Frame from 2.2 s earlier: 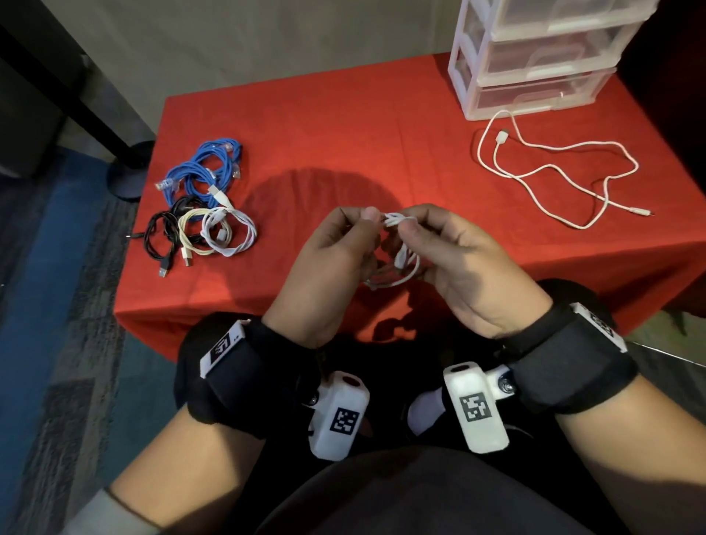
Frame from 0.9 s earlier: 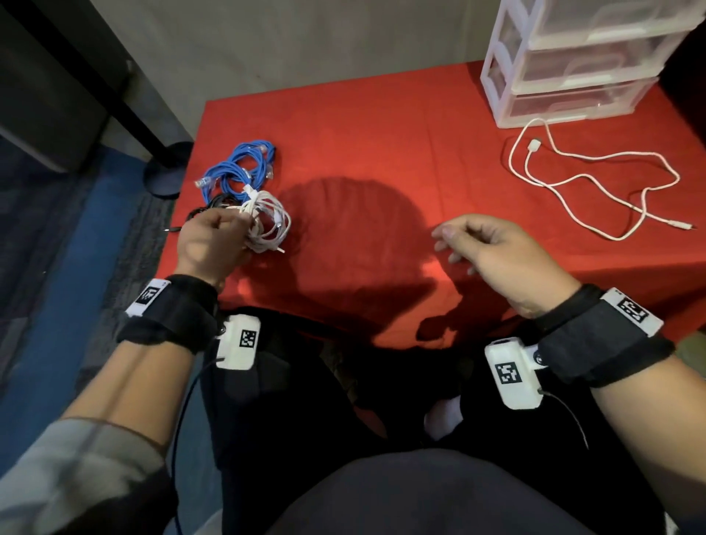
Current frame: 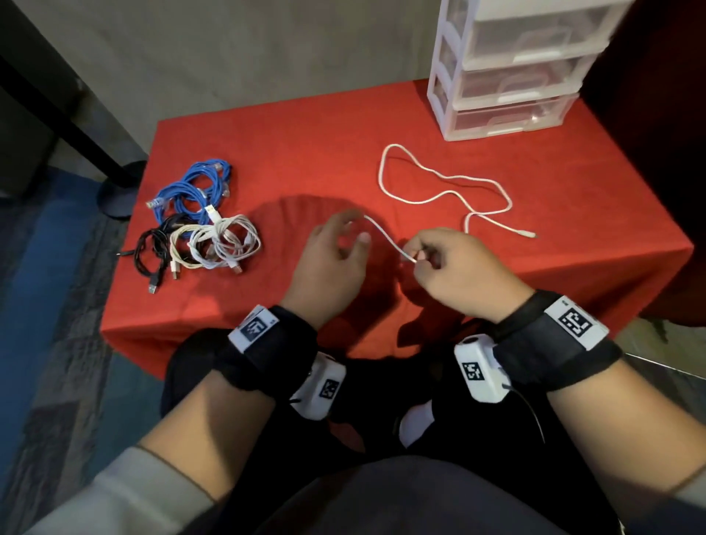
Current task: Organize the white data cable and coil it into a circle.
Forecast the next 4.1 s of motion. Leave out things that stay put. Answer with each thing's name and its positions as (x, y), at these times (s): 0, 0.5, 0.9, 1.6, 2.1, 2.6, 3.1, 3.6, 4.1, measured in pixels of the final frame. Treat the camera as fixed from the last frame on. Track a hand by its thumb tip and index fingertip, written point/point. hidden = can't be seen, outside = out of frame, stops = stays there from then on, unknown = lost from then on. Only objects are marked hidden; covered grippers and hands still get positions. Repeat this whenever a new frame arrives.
white data cable: (443, 199) (390, 198) (400, 234) (372, 249) (369, 239) (367, 241) (350, 257) (309, 213) (348, 235)
left hand: (361, 243)/(364, 213) (339, 226)/(352, 237) (302, 181)/(311, 194) (363, 253)/(385, 237) (352, 223)/(359, 216) (344, 215)/(356, 222) (352, 216)/(348, 241) (260, 159)/(283, 172) (345, 224)/(353, 247)
right hand: (418, 266)/(404, 264) (412, 214)/(426, 223) (371, 283)/(359, 278) (383, 217)/(385, 219) (362, 205)/(374, 212) (362, 211)/(366, 212) (362, 205)/(364, 208) (358, 240)/(350, 244) (350, 250)/(370, 246)

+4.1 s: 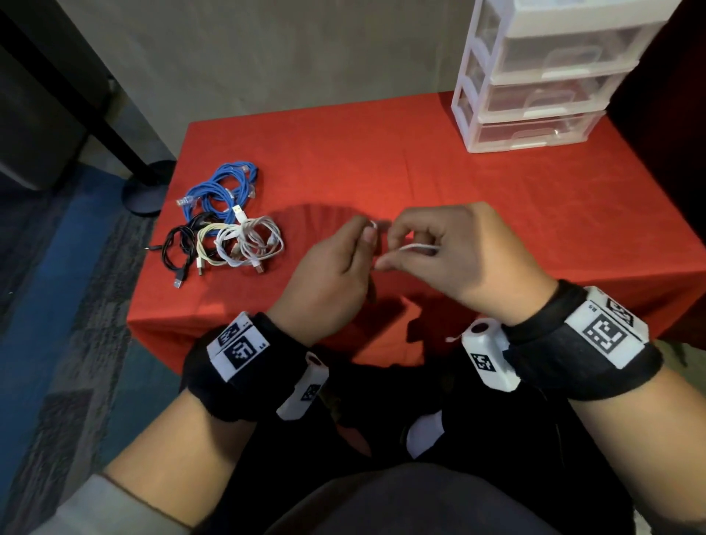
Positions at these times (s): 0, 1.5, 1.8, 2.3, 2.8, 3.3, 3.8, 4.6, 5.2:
white data cable: (384, 239) (383, 275) (348, 239) (331, 224) (379, 231) (386, 226) (368, 226) (306, 203) (339, 199)
left hand: (373, 229)/(379, 252) (370, 240)/(382, 265) (322, 207)/(328, 221) (303, 191)/(313, 205) (348, 214)/(361, 231) (354, 217)/(377, 235) (336, 199)/(356, 220) (271, 175)/(285, 184) (306, 177)/(323, 182)
right hand: (378, 254)/(397, 252) (392, 236)/(390, 243) (414, 246)/(402, 251) (402, 270)/(400, 278) (387, 223)/(355, 236) (386, 245)/(376, 223) (390, 240)/(394, 234) (431, 243)/(432, 248) (437, 210)/(441, 203)

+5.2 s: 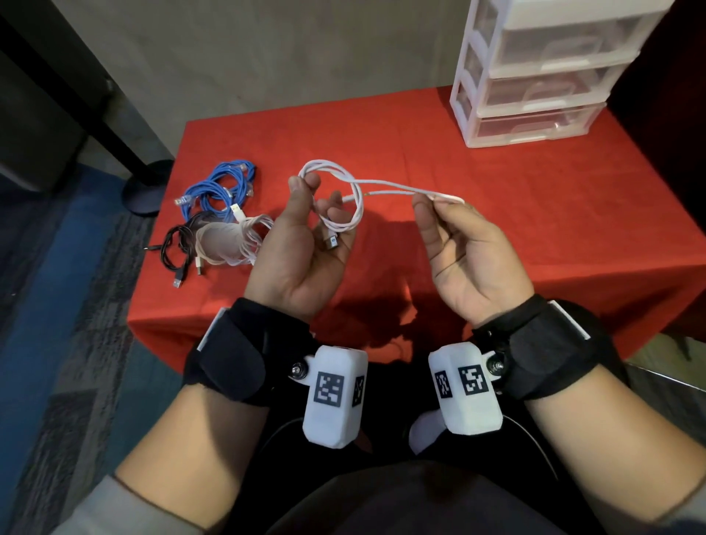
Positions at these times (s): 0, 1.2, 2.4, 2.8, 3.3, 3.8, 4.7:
white data cable: (336, 196) (383, 281) (378, 241) (382, 256) (380, 253) (375, 251) (384, 246)
left hand: (302, 174)/(320, 179) (374, 229)/(378, 261) (367, 214)/(381, 233) (372, 221)/(383, 231) (367, 215)/(377, 225) (364, 210)/(371, 230) (365, 213)/(373, 217)
right hand: (435, 206)/(439, 198) (381, 216)/(381, 218) (384, 243)/(379, 245) (386, 260)/(379, 255) (401, 263)/(378, 248) (400, 248)/(393, 242) (396, 250)/(394, 229)

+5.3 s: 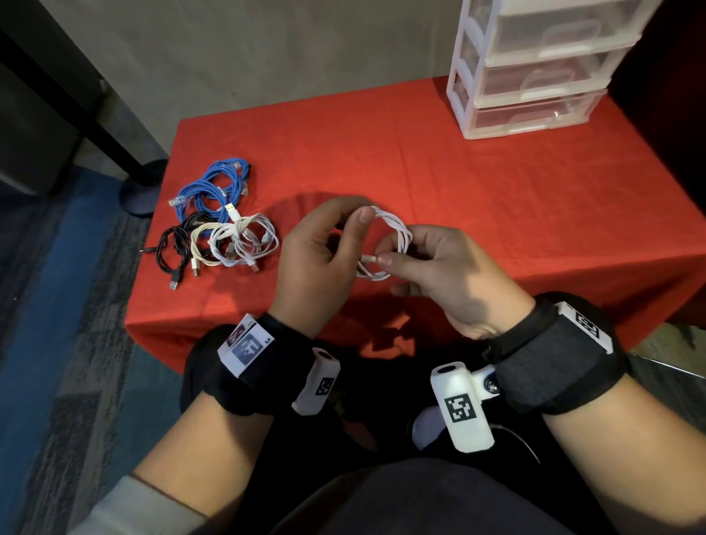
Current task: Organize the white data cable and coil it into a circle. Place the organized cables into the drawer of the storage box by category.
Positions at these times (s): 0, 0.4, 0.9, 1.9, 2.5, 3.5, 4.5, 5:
white data cable: (384, 243) (384, 256) (393, 263) (325, 244) (253, 233) stops
clear plastic drawer: (534, 116) (534, 116) (534, 116) (534, 116) (534, 116) (557, 105) (546, 143) (546, 143)
left hand: (366, 210)/(373, 210) (371, 221)/(377, 219) (381, 222)/(388, 226) (303, 230)/(302, 229) (218, 207)/(218, 225) (533, 35)/outside (382, 195)/(371, 211) unknown
right hand: (377, 257)/(378, 258) (371, 271)/(377, 271) (370, 292)/(374, 287) (373, 244)/(367, 243) (383, 255)/(380, 264) (543, 101)/(533, 105) (547, 195)/(552, 184) unknown

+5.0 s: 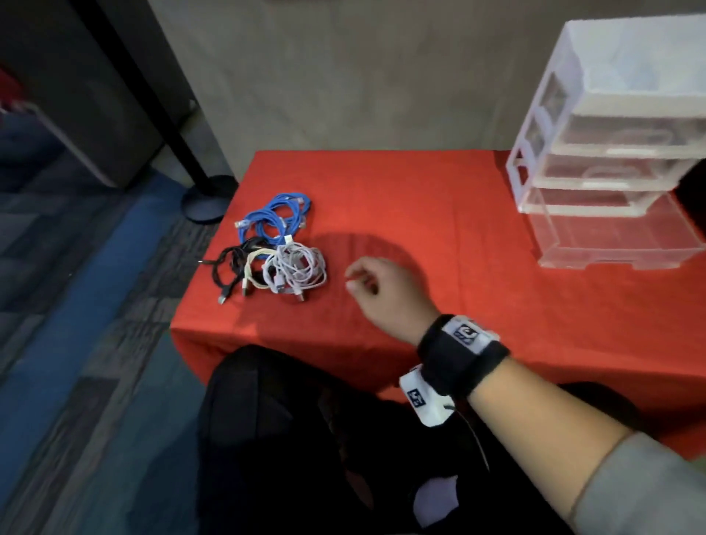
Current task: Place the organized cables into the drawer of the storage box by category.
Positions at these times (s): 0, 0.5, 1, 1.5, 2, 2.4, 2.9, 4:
white data cable: (303, 271) (303, 271) (303, 271) (303, 271) hidden hidden hidden (586, 217)
white data cable: (298, 263) hidden hidden hidden (560, 221) stops

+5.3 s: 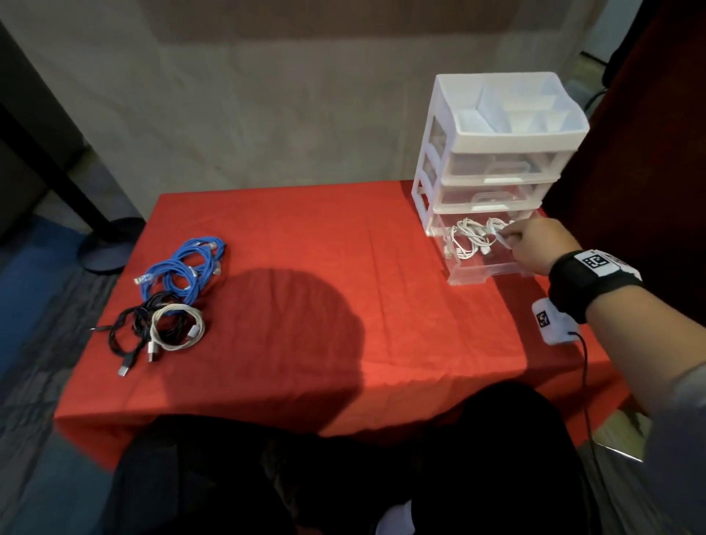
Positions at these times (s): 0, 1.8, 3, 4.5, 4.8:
clear plastic drawer: (490, 257) (490, 257) (484, 223) (461, 224) (461, 224)

